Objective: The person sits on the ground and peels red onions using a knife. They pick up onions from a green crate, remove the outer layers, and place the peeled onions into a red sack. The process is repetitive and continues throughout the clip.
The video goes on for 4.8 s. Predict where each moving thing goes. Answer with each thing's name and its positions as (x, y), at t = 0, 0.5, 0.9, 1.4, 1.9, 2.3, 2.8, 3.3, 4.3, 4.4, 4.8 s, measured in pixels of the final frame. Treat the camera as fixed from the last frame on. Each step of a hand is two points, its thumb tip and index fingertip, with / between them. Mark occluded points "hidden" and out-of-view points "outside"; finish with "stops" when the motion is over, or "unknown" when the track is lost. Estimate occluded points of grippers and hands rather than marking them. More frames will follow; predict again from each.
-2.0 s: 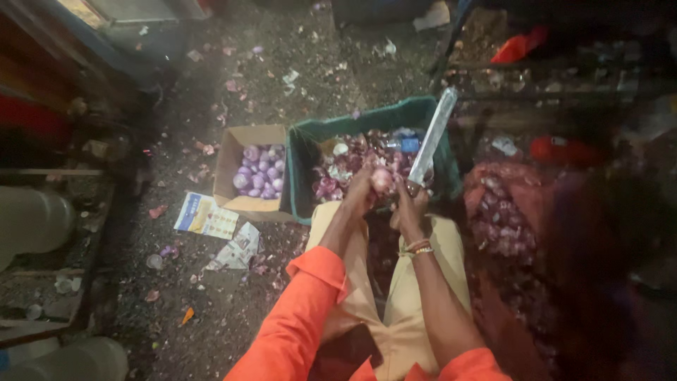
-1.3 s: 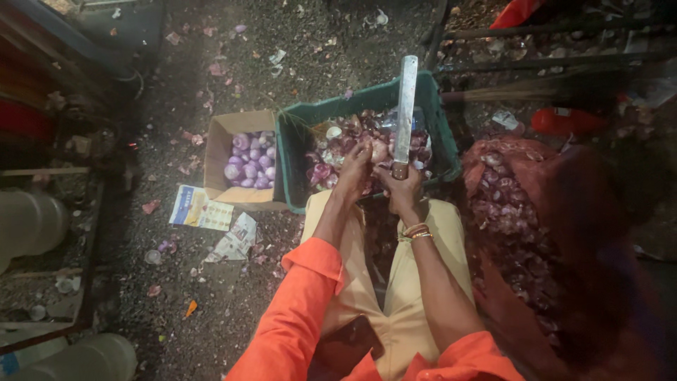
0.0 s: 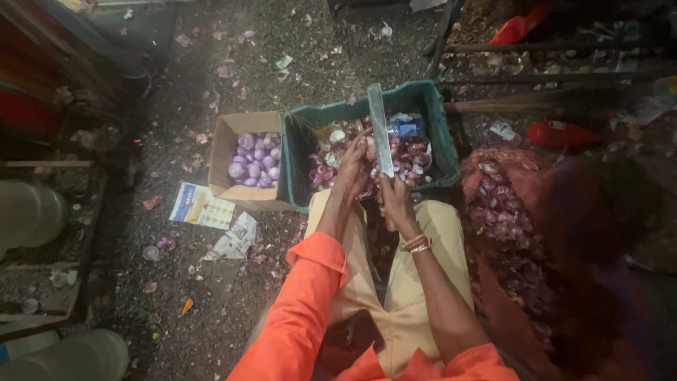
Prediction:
red onion: (367, 148) (369, 151) (370, 154) (374, 156) (372, 162) (360, 151) (362, 148) (360, 144) (370, 154) (369, 154) (367, 166)
left hand: (363, 140)/(371, 129) (369, 142)/(374, 134) (373, 142)/(380, 135) (374, 146)/(380, 146) (379, 153)/(382, 149) (358, 139)/(361, 136) (356, 138)/(358, 144) (356, 138)/(364, 129) (372, 147)/(379, 145) (370, 149)/(375, 145) (385, 161)/(384, 158)
right hand: (382, 175)/(380, 185) (379, 174)/(376, 182) (379, 173)/(377, 183) (376, 171)/(374, 183) (382, 165)/(376, 182) (406, 158)/(386, 182) (379, 176)/(376, 182) (374, 177)/(372, 185) (377, 172)/(372, 180) (377, 170)/(373, 180) (371, 174)/(368, 188)

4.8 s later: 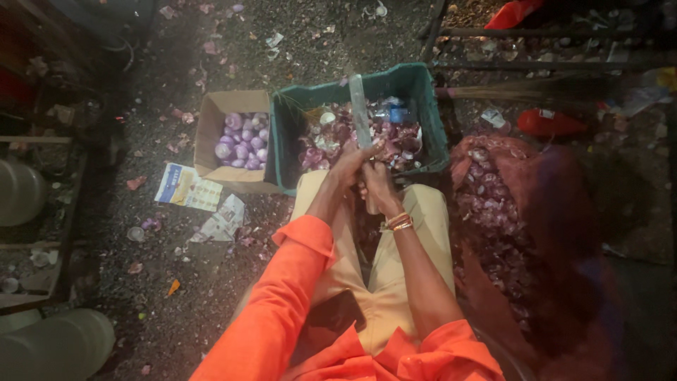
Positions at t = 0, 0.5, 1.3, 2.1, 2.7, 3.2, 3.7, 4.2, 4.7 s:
long steel knife: (364, 139) (385, 136) (368, 127) (375, 128) (380, 130) (392, 123) (379, 122) (389, 119) (392, 119)
red onion: (361, 151) (358, 132) (355, 131) (365, 135) (367, 139) (371, 135) stops
left hand: (380, 146)/(378, 144) (344, 121)/(360, 122) (355, 126)/(355, 113) (363, 129)/(367, 120) (365, 127)/(370, 147) (364, 134)/(366, 124) (370, 139)/(366, 123) (368, 138)/(365, 122) (373, 144)/(369, 125)
right hand: (365, 159)/(362, 173) (392, 145)/(376, 164) (370, 163)/(371, 171) (369, 164)/(377, 167) (372, 156)/(370, 166) (387, 155)/(390, 161) (384, 160)/(388, 159) (388, 156)/(393, 157) (392, 155)/(397, 158)

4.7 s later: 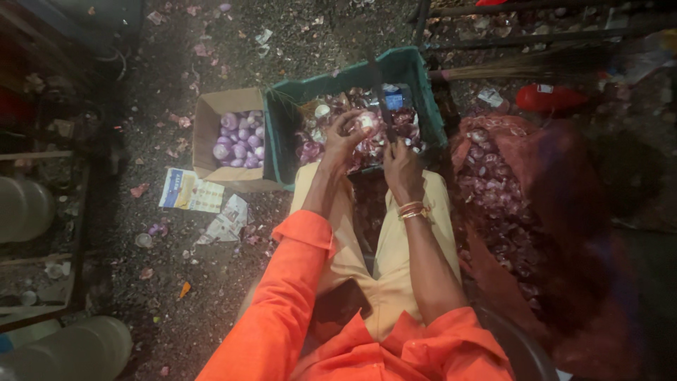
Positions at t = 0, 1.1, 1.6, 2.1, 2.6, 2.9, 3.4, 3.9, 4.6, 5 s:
long steel knife: (384, 106) (394, 100) (398, 99) (401, 99) (397, 100) (399, 103) (398, 104) (409, 106) (402, 103) (403, 100)
red onion: (366, 123) (370, 127) (374, 134) (377, 135) (375, 135) (377, 137) (380, 141) (378, 138) stops
left hand: (366, 132)/(361, 113) (369, 135)/(365, 114) (374, 136)/(377, 119) (374, 135)/(378, 119) (374, 135)/(379, 120) (376, 140)/(381, 123) (382, 147)/(385, 123) (380, 143)/(382, 123) (378, 141)/(379, 121) (367, 130)/(376, 117)

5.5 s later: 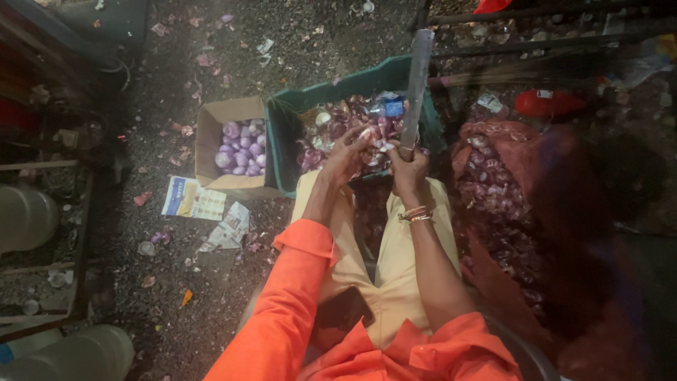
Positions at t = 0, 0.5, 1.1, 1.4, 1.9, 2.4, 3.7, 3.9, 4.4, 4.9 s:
long steel knife: (414, 106) (392, 104) (388, 108) (391, 106) (406, 105) (398, 109) (421, 104) (396, 107) (391, 105) (399, 105)
left hand: (367, 137)/(370, 124) (373, 140)/(378, 130) (378, 147)/(379, 129) (380, 151)/(379, 131) (377, 150)/(379, 129) (379, 149)/(377, 134) (353, 130)/(364, 120) (362, 139)/(364, 120) (376, 148)/(375, 125) (378, 150)/(372, 125)
right hand: (390, 149)/(391, 142) (379, 148)/(385, 148) (380, 150)/(383, 149) (381, 151)/(386, 149) (388, 148)/(392, 143) (385, 150)/(388, 144) (392, 143)/(395, 148) (386, 140)/(389, 150) (379, 146)/(382, 154) (379, 148)/(383, 146)

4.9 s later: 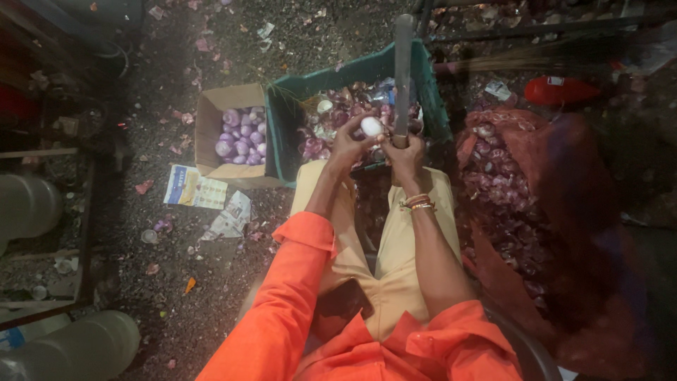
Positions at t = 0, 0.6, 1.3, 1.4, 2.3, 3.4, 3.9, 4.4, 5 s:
long steel knife: (402, 92) (404, 89) (384, 102) (388, 101) (397, 100) (407, 100) stops
left hand: (380, 139)/(374, 113) (381, 136)/(381, 120) (376, 132)/(374, 128) (377, 129)/(376, 126) (378, 129)/(378, 122) (378, 133)/(380, 117) (382, 137)/(381, 115) (386, 144)/(386, 124) (385, 144)/(386, 126)

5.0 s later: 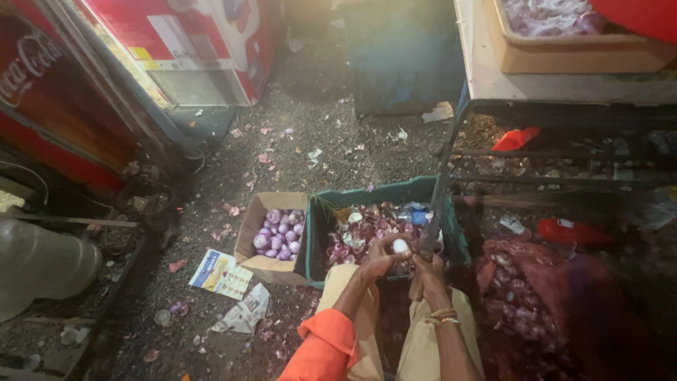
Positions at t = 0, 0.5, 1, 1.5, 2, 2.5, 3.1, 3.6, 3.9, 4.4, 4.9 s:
long steel knife: (433, 223) (431, 223) (433, 225) (429, 224) (429, 222) (428, 222) (417, 223) (406, 224) (410, 225) (417, 225) (409, 227)
left hand: (409, 254)/(411, 239) (405, 244)/(398, 230) (405, 245)/(399, 237) (407, 249)/(404, 237) (408, 251)/(405, 240) (407, 253)/(406, 240) (400, 239)/(400, 234) (398, 245)/(393, 244) (402, 248)/(395, 246) (396, 239)/(393, 238) (397, 235)/(393, 242)
right hand: (413, 254)/(413, 250) (411, 249)/(410, 248) (412, 248)/(411, 247) (409, 251)/(413, 256) (406, 255)/(411, 258) (405, 253)/(411, 258) (401, 252)/(404, 255) (396, 256)/(402, 261) (399, 257)/(403, 260) (406, 253)/(407, 257) (402, 255)/(400, 257)

